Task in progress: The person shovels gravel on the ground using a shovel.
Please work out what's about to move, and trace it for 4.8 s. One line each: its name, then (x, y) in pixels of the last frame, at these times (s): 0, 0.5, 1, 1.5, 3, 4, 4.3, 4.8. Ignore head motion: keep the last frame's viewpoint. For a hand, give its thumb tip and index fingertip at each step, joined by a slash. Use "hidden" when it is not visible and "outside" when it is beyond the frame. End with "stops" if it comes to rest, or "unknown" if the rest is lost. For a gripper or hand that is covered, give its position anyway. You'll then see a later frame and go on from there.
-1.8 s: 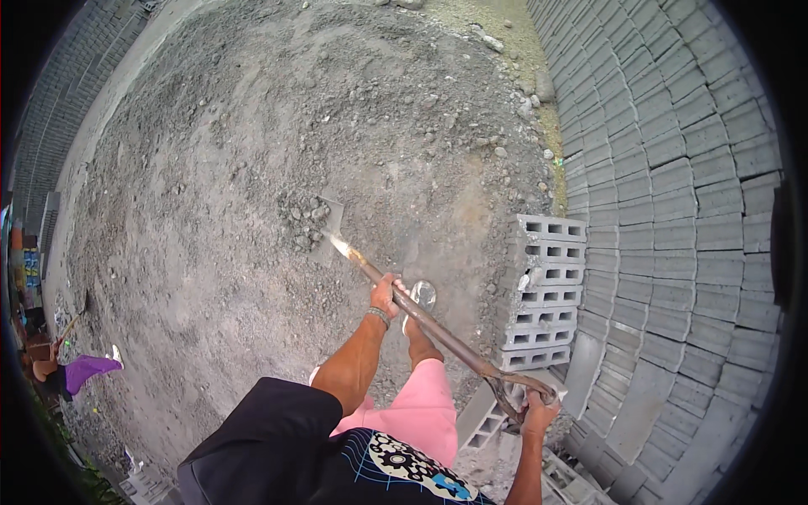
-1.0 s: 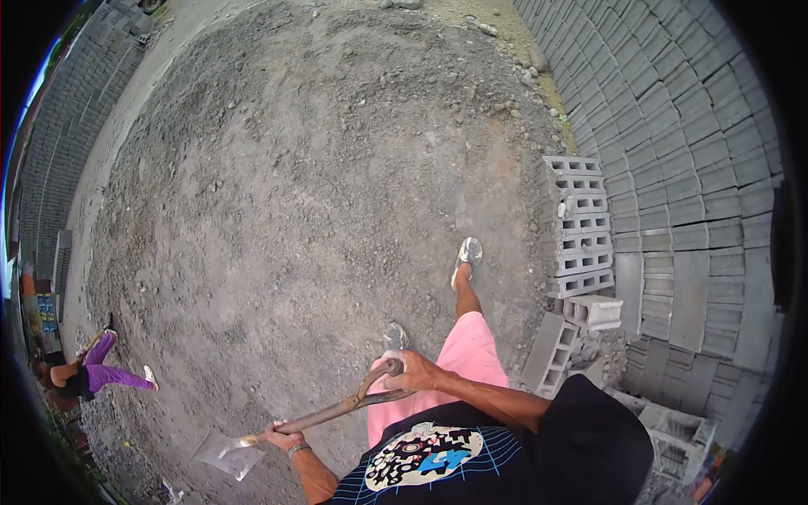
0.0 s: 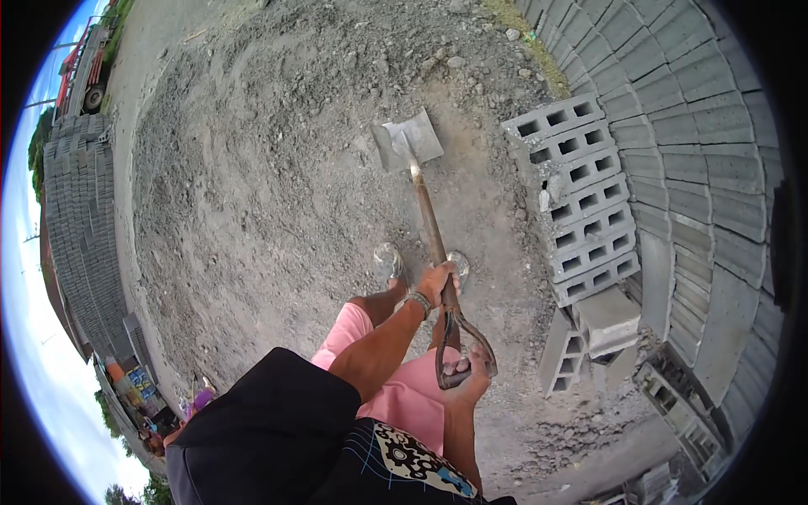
metal shovel with D-handle: (432, 240) (417, 185) (432, 176) (443, 177) (368, 328) (353, 344) (443, 260) (451, 192)
left hand: (452, 263)/(453, 268) (437, 214)/(437, 219) (449, 206)/(449, 212) (445, 178)/(441, 190) (346, 297)/(347, 301) (357, 318)/(360, 320) (455, 257)/(452, 263) (469, 236)/(468, 242)
right hand: (477, 350)/(475, 355) (461, 292)/(465, 285) (481, 277)/(480, 266) (498, 277)/(497, 280) (477, 381)/(485, 377) (431, 429)/(434, 419) (479, 406)/(485, 397) (483, 306)/(484, 306)

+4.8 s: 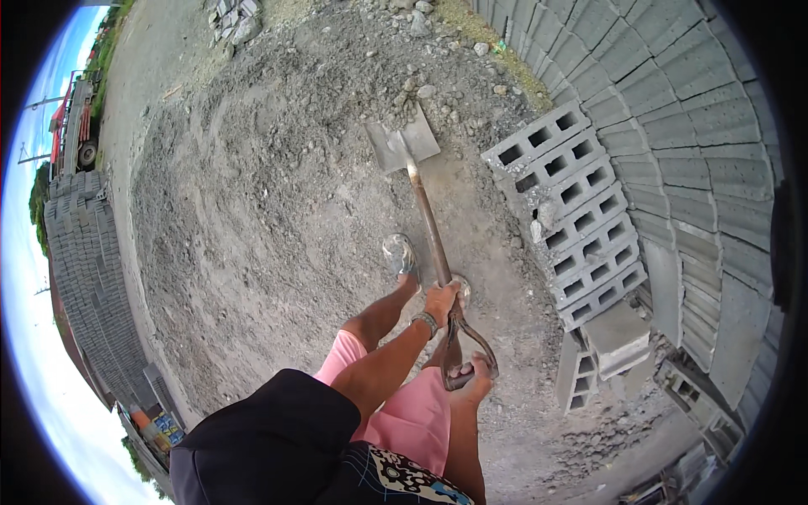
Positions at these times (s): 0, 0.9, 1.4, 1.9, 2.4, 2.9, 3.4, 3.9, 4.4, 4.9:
metal shovel with D-handle: (434, 246) (439, 172) (430, 177) (440, 209) (382, 367) outside (325, 439) (350, 308) (306, 266) (305, 220)
left hand: (460, 286)/(459, 292) (426, 148)/(428, 161) (428, 151)/(427, 156) (423, 168)/(424, 175) (362, 343)/(365, 347) outside (324, 417)/(327, 418) (368, 293)/(371, 297) (340, 284)/(343, 289) (323, 224)/(330, 232)
right hand: (477, 360)/(479, 360) (501, 267)/(498, 274) (504, 295)/(501, 302) (577, 337)/(576, 340) (527, 388)/(532, 386) outside (357, 471)/(358, 457) (411, 398)/(410, 406) (356, 351)/(355, 360) (348, 258)/(350, 257)

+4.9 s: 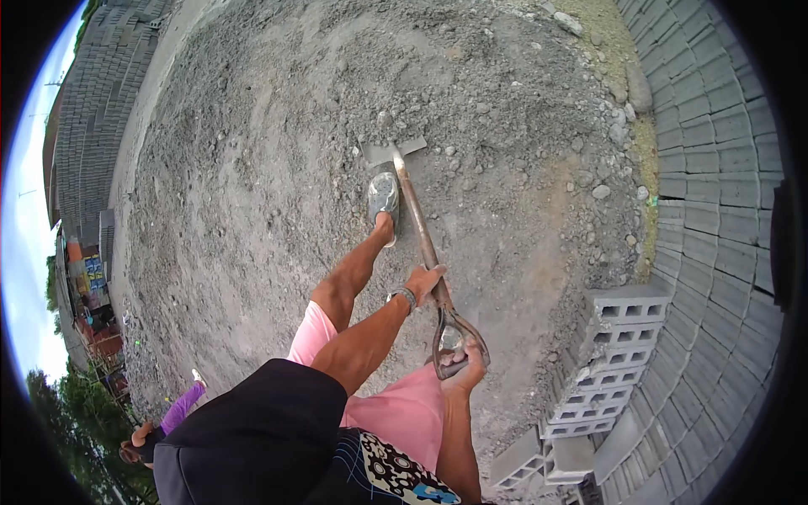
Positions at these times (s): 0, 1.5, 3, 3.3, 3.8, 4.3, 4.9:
metal shovel with D-handle: (428, 252) (380, 375) (429, 347) (434, 300) (460, 218) (473, 196) (444, 178)
left hand: (440, 264)/(439, 273) (371, 337)/(371, 343) (443, 335)/(441, 338) (446, 315)/(444, 320) (466, 248)/(465, 255) (467, 168)/(461, 180) (449, 142)/(447, 148)
right hand: (470, 341)/(471, 339) (508, 459)/(515, 457) (448, 470)/(444, 472) (450, 413)/(451, 409) (491, 340)/(490, 334) (499, 301)/(495, 306) (494, 337)/(488, 342)

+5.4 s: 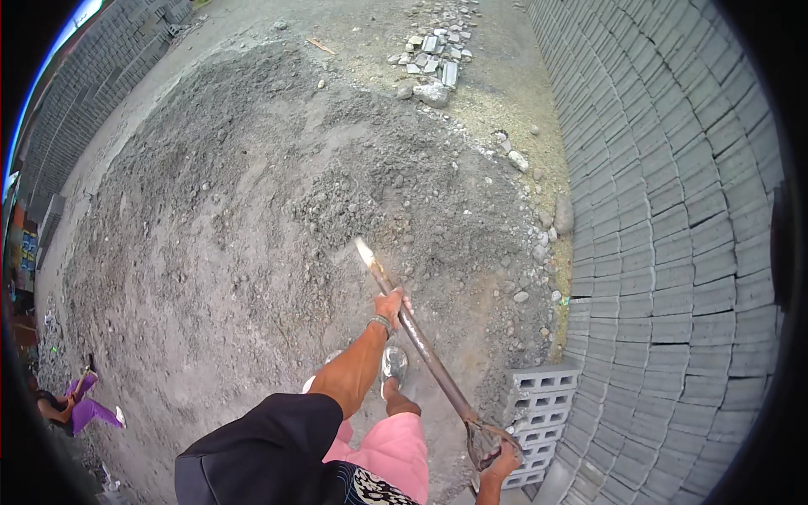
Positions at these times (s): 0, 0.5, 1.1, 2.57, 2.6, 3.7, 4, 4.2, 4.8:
metal shovel with D-handle: (404, 318) (299, 473) outside (414, 385) (420, 374) (425, 336) (444, 337) (461, 358) (336, 471)
left hand: (398, 289)/(398, 293) (265, 450)/(267, 455) outside (417, 414)/(414, 420) (419, 406)/(416, 411) (429, 313)/(428, 317) (447, 307)/(445, 311) (460, 321)/(459, 326) (324, 450)/(327, 451)
right hand: (504, 439)/(502, 440) (384, 492)/(392, 491) outside (432, 475)/(429, 476) (437, 464)/(434, 464) (440, 439)/(435, 443) (465, 452)/(462, 454) (502, 470)/(500, 471) outside

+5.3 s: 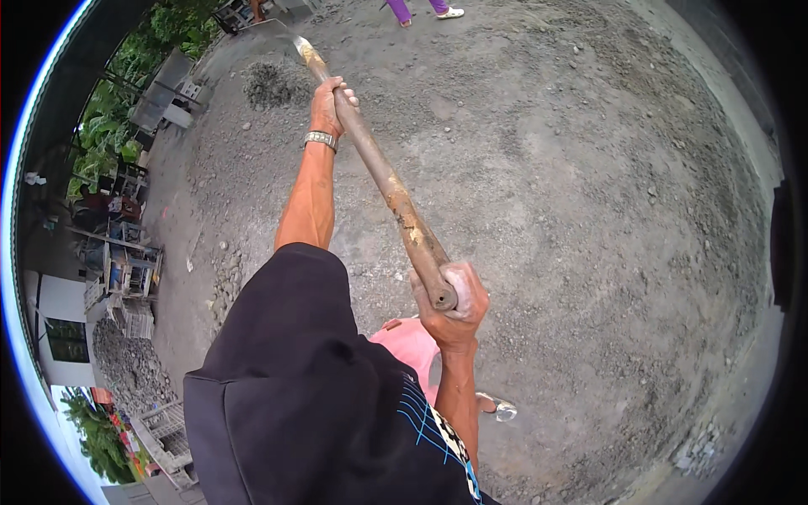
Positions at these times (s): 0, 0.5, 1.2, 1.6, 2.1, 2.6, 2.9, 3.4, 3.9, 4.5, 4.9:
metal shovel with D-handle: (372, 158) (506, 328) (525, 473) (540, 478) (553, 484) (553, 473) (559, 483) (559, 500) (518, 306) (544, 385) (530, 480)
left hand: (346, 79)/(351, 86) (513, 305)/(510, 307) (509, 468)/(507, 464) (520, 473)/(519, 472) (540, 479)/(539, 472) (556, 463)/(555, 461) (564, 477)/(563, 475) (575, 488)/(573, 487) (500, 220)/(495, 224) (542, 344)/(539, 345) (518, 472)/(515, 469)
right hand: (424, 279)/(439, 279) (475, 446)/(477, 443) (468, 489)/(469, 488) (489, 494)/(490, 491) (511, 499)/(510, 497) (507, 499)/(507, 498) (496, 502)/(495, 501) outside (532, 425)/(535, 429) (506, 487)/(512, 486) (458, 495)/(458, 493)

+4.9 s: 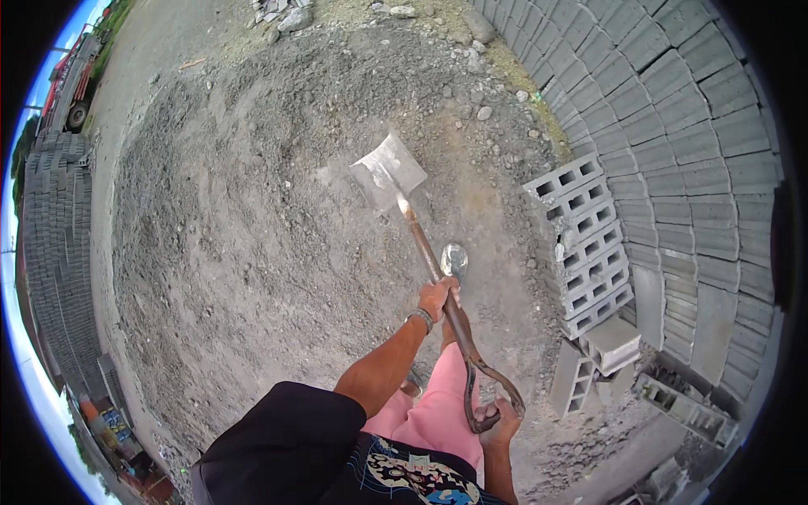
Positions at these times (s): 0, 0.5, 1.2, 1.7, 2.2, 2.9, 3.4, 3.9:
metal shovel with D-handle: (437, 273) (451, 179) (455, 159) (450, 161) (442, 121) (412, 298) outside (375, 356)
left hand: (449, 279)/(450, 284) (460, 201)/(460, 207) (467, 177)/(463, 188) (442, 145)/(440, 150) (435, 97)/(434, 102) (386, 280)/(388, 285) outside (362, 335)/(367, 336)
right hand: (498, 397)/(497, 396) (492, 251)/(488, 249) (502, 227)/(501, 230) (515, 236)/(513, 241) (534, 234)/(533, 238) (573, 305)/(577, 302) outside (481, 387)/(475, 369)

